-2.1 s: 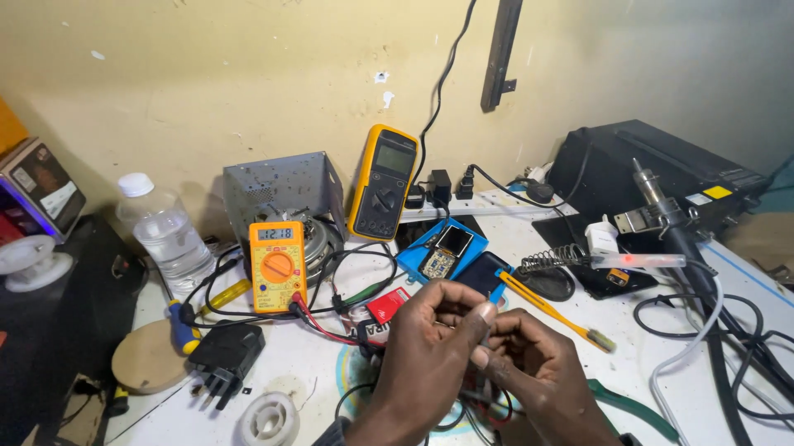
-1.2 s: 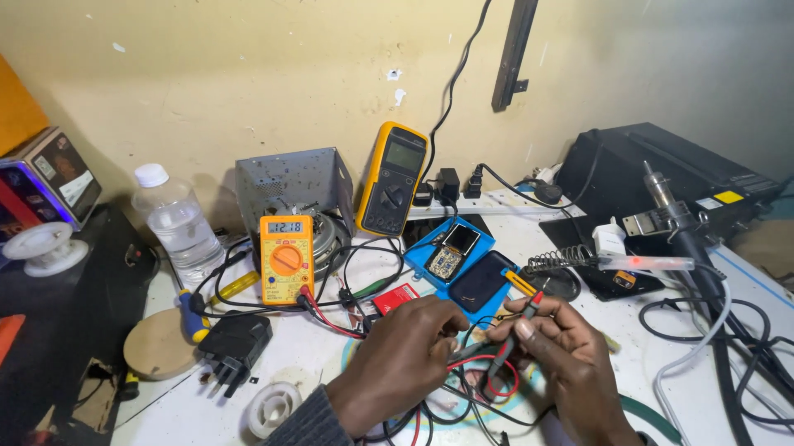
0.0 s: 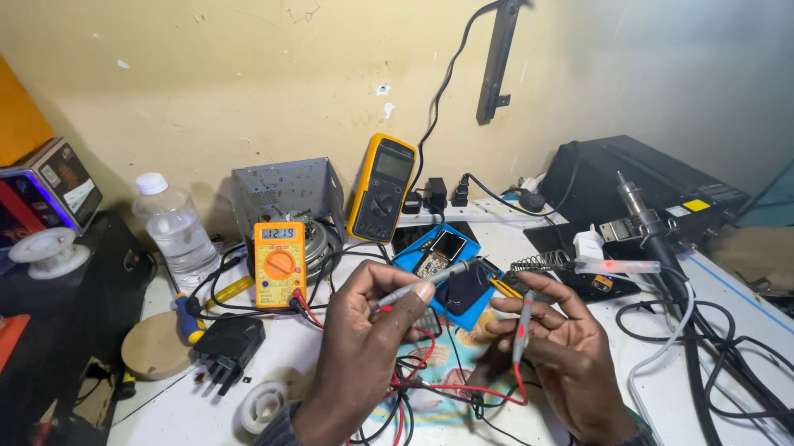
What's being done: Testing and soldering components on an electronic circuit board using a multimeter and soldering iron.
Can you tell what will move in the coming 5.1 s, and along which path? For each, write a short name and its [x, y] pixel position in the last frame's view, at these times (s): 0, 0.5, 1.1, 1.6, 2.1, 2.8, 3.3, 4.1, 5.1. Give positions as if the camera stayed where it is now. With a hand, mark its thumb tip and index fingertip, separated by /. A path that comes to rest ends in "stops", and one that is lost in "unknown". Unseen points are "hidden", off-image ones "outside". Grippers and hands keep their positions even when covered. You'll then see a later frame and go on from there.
grey test probe with red tip and red lead: [524, 326] [565, 330] [481, 318] [476, 324] hidden hidden [494, 397] stops
grey test probe with black lead: [424, 284] [341, 258] [365, 298] [343, 316] [333, 313] [334, 306] [328, 307] [361, 288] [368, 303]
flat red phone battery: [383, 306] [383, 306] [383, 306] [383, 306] [383, 306] [378, 301] [399, 261] [450, 292] [462, 289]
left hand: [424, 288]/[421, 290] [322, 253]/[344, 244] [389, 312]/[364, 284] [371, 312]/[374, 307] [361, 311]/[361, 306] [359, 310]/[359, 299] [351, 311]/[359, 300] [393, 296]/[394, 282] [399, 309]/[402, 290]
right hand: [518, 336]/[523, 278] [529, 312]/[514, 312] [447, 309]/[430, 317] [463, 316]/[447, 317] [418, 304]/[398, 295] [381, 315]/[375, 294] [416, 262]/[408, 260] [446, 297]/[449, 287] [464, 292]/[464, 279]

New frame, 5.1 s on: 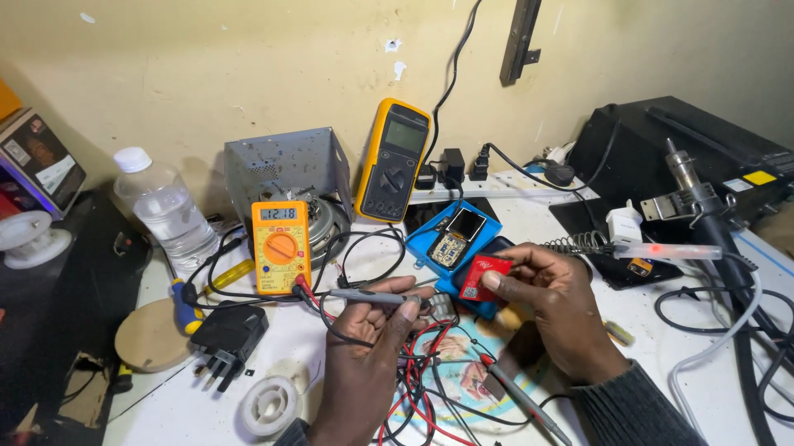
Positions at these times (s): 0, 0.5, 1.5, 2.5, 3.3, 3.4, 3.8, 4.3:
grey test probe with red tip and red lead: [520, 396] [520, 396] hidden [525, 393] [541, 238] [531, 252] [510, 268] [522, 269]
grey test probe with black lead: [377, 297] [373, 294] [397, 265] [401, 268] [404, 281] stops
flat red phone battery: [484, 278] [477, 318] [440, 291] [435, 302] hidden hidden hidden hidden
left hand: [413, 305]/[416, 281] [407, 301]/[416, 289] [418, 277]/[429, 273] [423, 279]/[427, 274] [422, 285]/[425, 288] stops
right hand: [487, 281]/[486, 266] [479, 318]/[490, 311] [433, 300]/[441, 301] [516, 377]/[499, 401] [510, 241]/[499, 233] [499, 255]/[493, 241] [484, 276]/[476, 278] [519, 271]/[512, 298]

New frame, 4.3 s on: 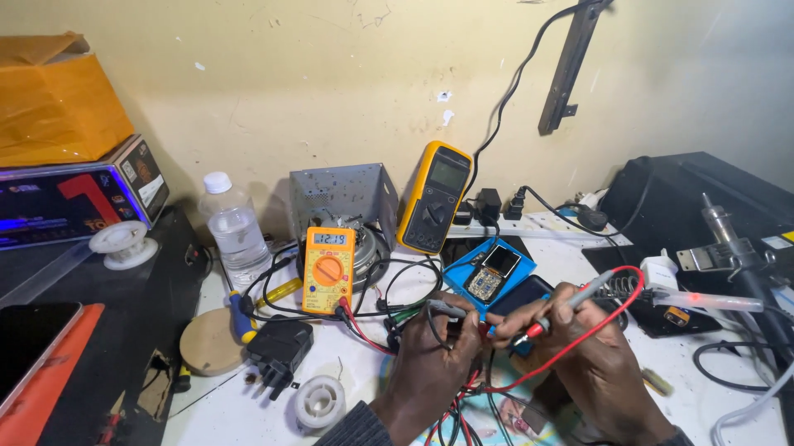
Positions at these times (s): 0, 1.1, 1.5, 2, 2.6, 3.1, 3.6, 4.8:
grey test probe with red tip and red lead: [564, 306] [539, 297] [541, 293] [546, 300] [546, 300] [546, 296] [548, 297] [541, 290]
right hand: [566, 306]/[557, 332] [506, 305]/[507, 311] [505, 305]/[506, 306] [508, 306]/[507, 312] [512, 303]/[516, 308] [514, 301]/[520, 304] [514, 302]/[522, 302] [509, 297]/[518, 306]

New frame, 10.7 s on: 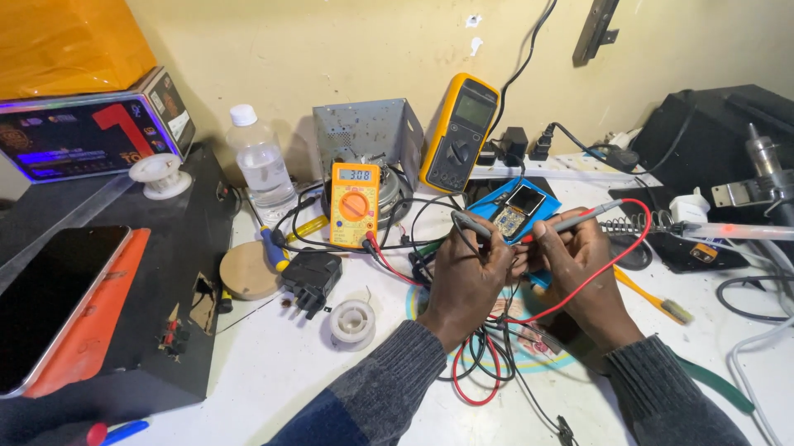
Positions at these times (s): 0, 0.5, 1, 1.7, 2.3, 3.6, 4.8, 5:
grey test probe with red tip and red lead: [569, 222] [571, 222] [571, 222] [571, 222] [571, 222] [572, 222] [575, 241] [576, 246]
right hand: [538, 224]/[545, 228] [538, 224]/[545, 231] [538, 226]/[542, 228] [538, 227]/[543, 229] [538, 226]/[544, 230] [539, 226]/[545, 230] [540, 238]/[538, 247] [542, 239]/[541, 251]

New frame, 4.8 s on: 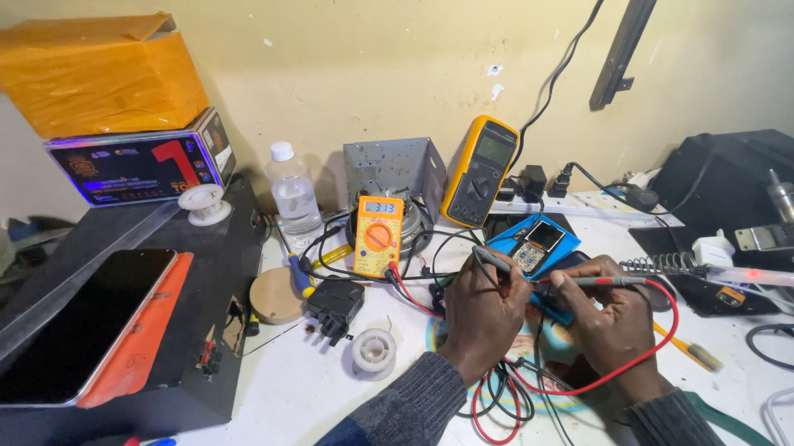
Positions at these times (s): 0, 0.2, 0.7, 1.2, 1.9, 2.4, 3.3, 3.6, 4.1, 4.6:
grey test probe with red tip and red lead: [595, 281] [596, 287] [593, 295] [586, 306] stops
grey test probe with black lead: [494, 261] [499, 263] [505, 269] [503, 268] [505, 270] [508, 287] [510, 290] [508, 296] [503, 315] [509, 315]
left hand: [515, 273]/[510, 268] [517, 274]/[513, 271] [520, 279]/[517, 284] [518, 276]/[514, 275] [520, 278]/[517, 284] [523, 286]/[520, 292] [522, 292]/[524, 292] [524, 295]/[521, 302] [526, 298]/[523, 312] [525, 297]/[511, 317]
right hand: [559, 277]/[558, 286] [561, 278]/[561, 289] [560, 281]/[563, 305] [554, 291]/[566, 307] [555, 289]/[562, 305] [552, 289]/[562, 307] [556, 290]/[572, 308] stops

